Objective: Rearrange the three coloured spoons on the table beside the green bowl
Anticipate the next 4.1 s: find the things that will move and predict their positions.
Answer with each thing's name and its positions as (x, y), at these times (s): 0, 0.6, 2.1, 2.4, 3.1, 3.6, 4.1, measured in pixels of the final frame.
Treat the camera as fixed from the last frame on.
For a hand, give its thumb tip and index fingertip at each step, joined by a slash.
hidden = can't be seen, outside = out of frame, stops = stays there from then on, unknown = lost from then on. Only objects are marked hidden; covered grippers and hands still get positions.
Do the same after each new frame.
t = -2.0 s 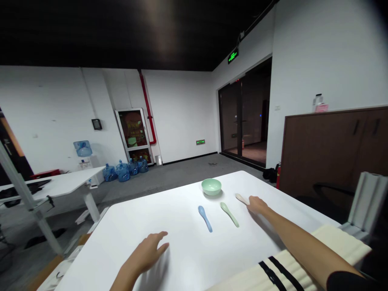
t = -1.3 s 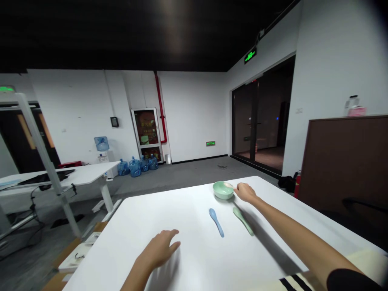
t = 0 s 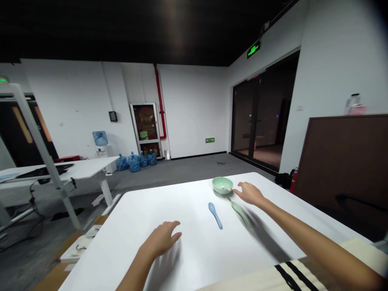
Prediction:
beige spoon: (226, 189) (226, 189) hidden (222, 183) (222, 209) (223, 212) hidden
right hand: (235, 189)/(238, 186) (238, 203)/(240, 197) unknown

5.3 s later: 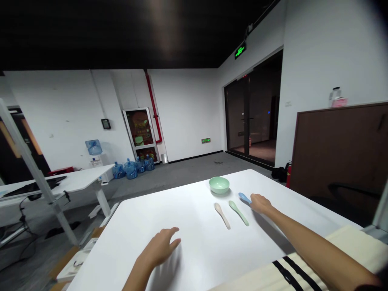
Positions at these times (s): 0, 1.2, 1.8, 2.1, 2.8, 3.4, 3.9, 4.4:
right hand: (253, 205)/(253, 204) (237, 190)/(241, 191) (233, 204)/(235, 198) (234, 204)/(236, 198) (234, 205)/(235, 198) (230, 201)/(232, 198) (220, 216)/(224, 213) (221, 220)/(224, 216)

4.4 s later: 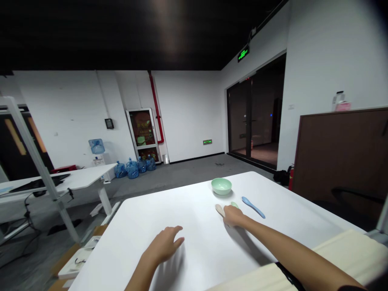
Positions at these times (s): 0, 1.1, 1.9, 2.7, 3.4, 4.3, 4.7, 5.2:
beige spoon: (222, 213) (223, 186) (224, 189) (225, 189) (225, 189) (221, 186) (219, 185) (224, 194)
right hand: (223, 220)/(226, 217) (222, 185)/(228, 186) (225, 183)/(229, 187) (233, 206)/(234, 198) (233, 202)/(234, 198) unknown

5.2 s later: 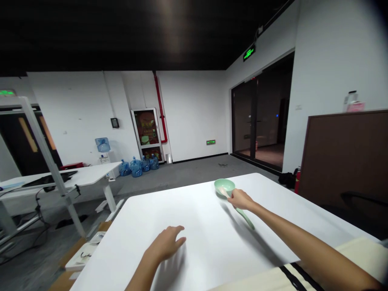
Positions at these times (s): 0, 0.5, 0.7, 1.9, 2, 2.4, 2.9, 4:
beige spoon: (227, 195) (232, 210) (233, 211) (238, 218) stops
green spoon: (245, 217) hidden hidden (239, 209) (235, 204) (219, 212) (219, 216) (220, 219)
right hand: (230, 200)/(235, 207) (239, 219)/(238, 218) (239, 220)/(237, 215) (241, 214)/(242, 212) (236, 211)/(238, 209) (225, 217)/(224, 217) (223, 222)/(223, 221) (230, 199)/(231, 195)

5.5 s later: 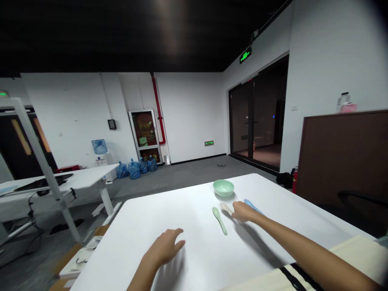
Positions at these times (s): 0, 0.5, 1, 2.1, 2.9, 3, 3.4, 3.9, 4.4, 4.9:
beige spoon: (228, 209) (223, 184) hidden (229, 192) (224, 190) (224, 190) (233, 183) (258, 202) (260, 204) (263, 206)
right hand: (234, 216)/(236, 215) (227, 188)/(229, 187) unknown

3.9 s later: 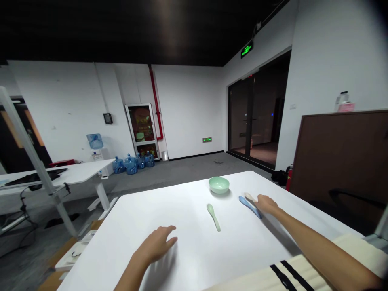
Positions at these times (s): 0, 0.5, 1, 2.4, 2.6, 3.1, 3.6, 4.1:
blue spoon: (250, 206) (250, 206) (250, 206) (232, 208) (233, 208) (233, 209) (230, 204) hidden
right hand: (257, 203)/(259, 204) (260, 208)/(260, 207) (252, 202)/(254, 204) (235, 212)/(237, 210) (236, 212)/(238, 211) (235, 212)/(238, 210) (223, 203)/(224, 191) (223, 212)/(223, 197)

